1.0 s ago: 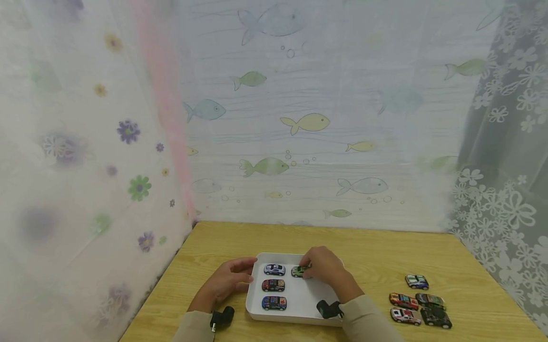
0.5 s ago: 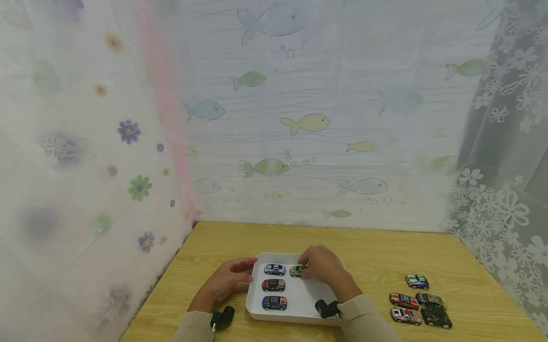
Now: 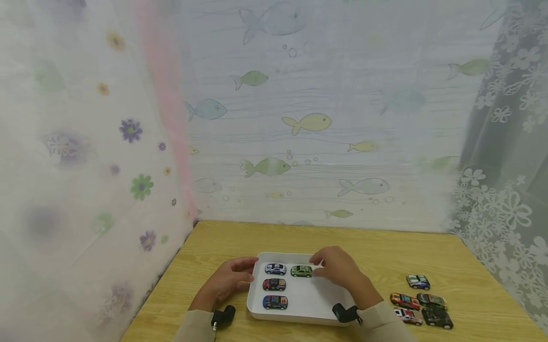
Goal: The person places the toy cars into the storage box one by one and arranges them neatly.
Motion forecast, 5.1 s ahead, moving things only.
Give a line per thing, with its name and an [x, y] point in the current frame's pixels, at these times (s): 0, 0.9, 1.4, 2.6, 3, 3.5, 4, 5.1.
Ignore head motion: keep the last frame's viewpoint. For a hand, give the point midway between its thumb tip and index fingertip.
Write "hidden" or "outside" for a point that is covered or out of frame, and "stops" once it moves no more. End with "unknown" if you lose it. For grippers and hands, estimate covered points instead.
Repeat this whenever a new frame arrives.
red and orange toy car: [405, 301] [405, 301] [405, 301] [404, 299] [405, 299] [398, 294] [389, 287] [367, 279]
right hand: [309, 269] [357, 277] [380, 286] [395, 299] [395, 299] [389, 294] [380, 289] [358, 279]

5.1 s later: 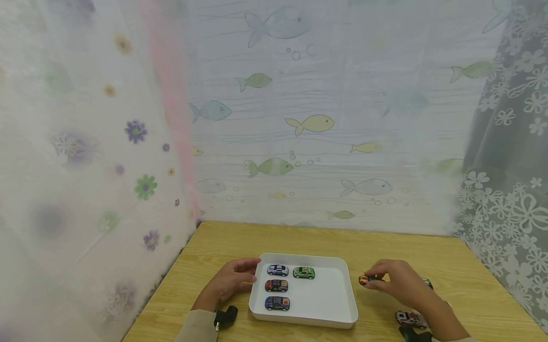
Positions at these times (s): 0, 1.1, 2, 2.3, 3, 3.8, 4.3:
red and orange toy car: [370, 280] [340, 276] [317, 275] [311, 277] [307, 287] [306, 291] [312, 304]
left hand: [256, 268] [256, 269] [256, 268] [256, 268] [257, 274] [258, 274] [261, 289]
right hand: [361, 281] [332, 277] [310, 276] [304, 278] [300, 287] [300, 291] [308, 305]

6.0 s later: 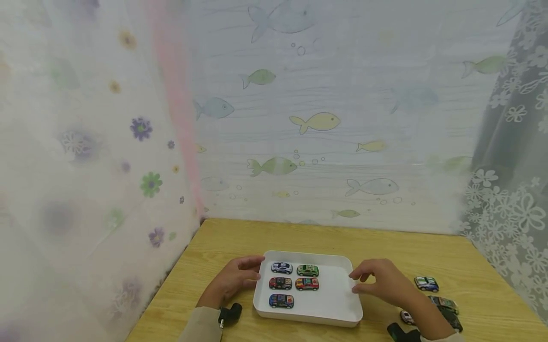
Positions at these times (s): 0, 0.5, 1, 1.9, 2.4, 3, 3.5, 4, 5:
white and red toy car: [408, 317] [408, 317] [408, 317] [415, 316] [414, 316] [411, 316] [398, 314] [395, 311] [368, 277]
right hand: [347, 283] [371, 294] [396, 305] [415, 317] [413, 319] [411, 320] [399, 318] [394, 315] [364, 280]

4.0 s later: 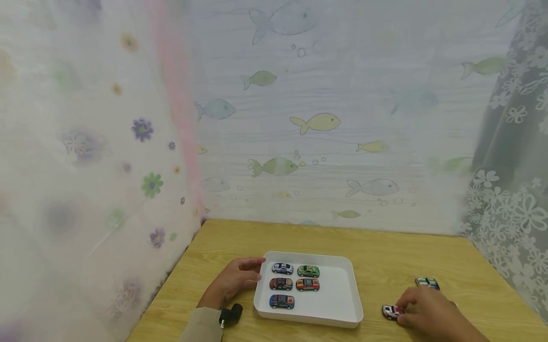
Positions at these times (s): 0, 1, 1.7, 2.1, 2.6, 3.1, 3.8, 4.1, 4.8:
white and red toy car: [396, 313] [369, 278] [340, 277] [329, 284] [317, 293] [312, 300] stops
right hand: [395, 316] [365, 281] [337, 277] [327, 285] [315, 295] [312, 302] [311, 301] [311, 301] [333, 280]

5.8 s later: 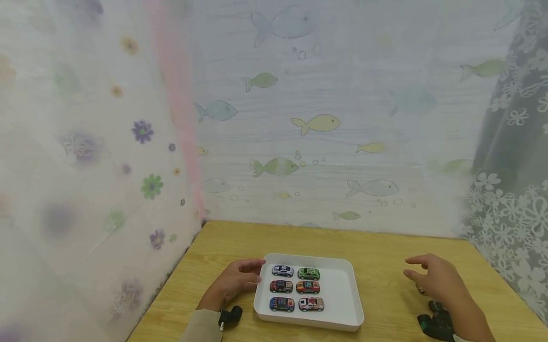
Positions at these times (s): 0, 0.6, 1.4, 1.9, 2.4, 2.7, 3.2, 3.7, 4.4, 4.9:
white, green and blue toy car: [421, 288] [421, 288] [424, 287] [415, 286] [406, 285] [404, 285] [398, 284] [392, 282] [384, 281] [367, 265]
right hand: [401, 267] [416, 274] [422, 287] [413, 286] [403, 284] [400, 284] [393, 283] [387, 282] [379, 282] [363, 266]

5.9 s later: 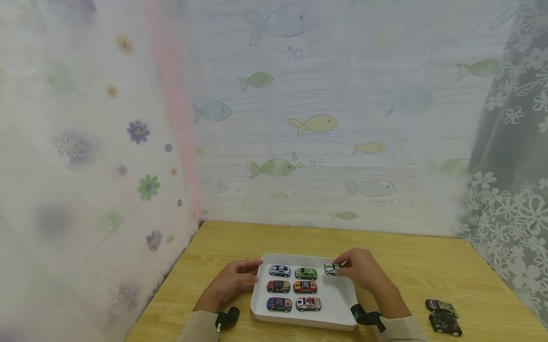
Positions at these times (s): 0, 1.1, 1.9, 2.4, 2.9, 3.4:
right hand: [332, 269] [332, 276] [343, 269] [376, 276] [404, 284] [431, 301]

